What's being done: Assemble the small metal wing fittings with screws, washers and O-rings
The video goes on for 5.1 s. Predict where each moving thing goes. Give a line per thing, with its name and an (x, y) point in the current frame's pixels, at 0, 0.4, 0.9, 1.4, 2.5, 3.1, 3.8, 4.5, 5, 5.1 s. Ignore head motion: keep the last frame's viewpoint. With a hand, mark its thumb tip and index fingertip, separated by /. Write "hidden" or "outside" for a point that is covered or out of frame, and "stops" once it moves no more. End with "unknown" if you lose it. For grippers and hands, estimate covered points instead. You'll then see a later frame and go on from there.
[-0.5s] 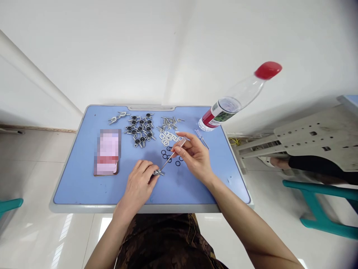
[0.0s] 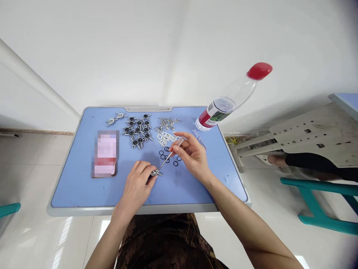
screwdriver with clear and red handle: (171, 154) (170, 155) (169, 157) (166, 160) (164, 167) (158, 172) (162, 166) (165, 169) (158, 168) (161, 171)
right hand: (173, 147)/(175, 135) (173, 149)/(174, 136) (172, 152)/(170, 138) (166, 159)/(157, 151) (165, 162)/(158, 157) (160, 170)/(155, 168) (165, 164)/(153, 152) (168, 164)/(154, 158) (163, 168)/(151, 159) (164, 168)/(150, 160)

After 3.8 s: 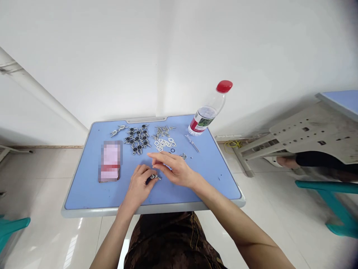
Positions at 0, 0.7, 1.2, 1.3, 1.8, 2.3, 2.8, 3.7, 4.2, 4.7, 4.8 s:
right hand: (159, 165)/(148, 155) (160, 164)/(148, 159) (157, 168)/(147, 160) (158, 167)/(145, 160) (160, 164)/(147, 154) (146, 167)/(136, 161) (151, 165)/(151, 165) (152, 165)/(148, 160) (153, 166)/(145, 157) (150, 160)/(150, 160) (149, 158)/(149, 155)

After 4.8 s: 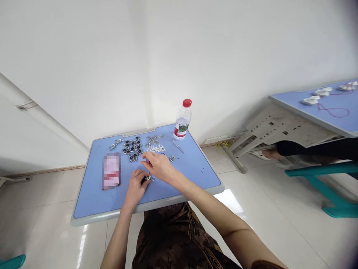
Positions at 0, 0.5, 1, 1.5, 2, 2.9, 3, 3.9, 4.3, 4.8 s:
right hand: (143, 161)/(143, 159) (133, 159)/(135, 154) (140, 160)/(141, 156) (150, 164)/(142, 159) (151, 169)/(148, 171) (150, 168)/(143, 164) (150, 168)/(143, 164) (153, 162)/(151, 153) (149, 169)/(142, 161) (148, 169)/(141, 161)

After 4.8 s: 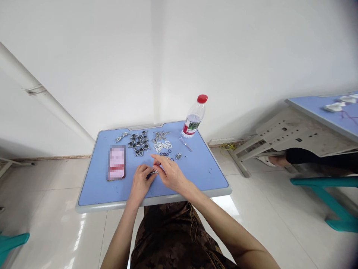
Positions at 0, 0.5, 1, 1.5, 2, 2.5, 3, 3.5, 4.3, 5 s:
right hand: (156, 165)/(150, 156) (152, 165)/(145, 157) (152, 163)/(143, 154) (154, 167)/(143, 161) (154, 165)/(143, 156) (165, 159)/(157, 150) (162, 159)/(154, 152) (156, 162)/(148, 157) (152, 158)/(147, 153) (152, 156)/(149, 156)

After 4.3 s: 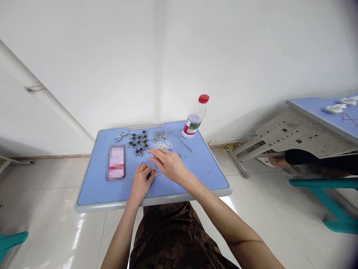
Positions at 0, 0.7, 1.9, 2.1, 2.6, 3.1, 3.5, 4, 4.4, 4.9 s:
right hand: (153, 158)/(148, 153) (152, 156)/(149, 156) (154, 155)/(151, 154) (157, 158)/(147, 152) (158, 156)/(152, 156) (157, 157)/(150, 154) (160, 158)/(153, 155) (156, 162)/(149, 159) (157, 162)/(149, 159) (149, 163)/(145, 163)

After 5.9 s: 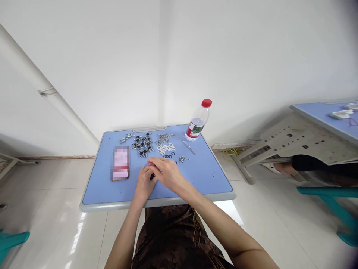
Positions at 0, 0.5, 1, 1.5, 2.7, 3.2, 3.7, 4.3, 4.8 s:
screwdriver with clear and red handle: (152, 167) (155, 168) (165, 162) (165, 163) (159, 165) (158, 168) (159, 168) (154, 168) (151, 165)
right hand: (151, 165)/(146, 164) (150, 166)/(150, 169) (164, 156)/(162, 156) (162, 160)/(160, 158) (156, 159)/(153, 156) (158, 166)/(153, 164) (158, 165)/(154, 162) (153, 166)/(151, 166) (153, 164)/(143, 159)

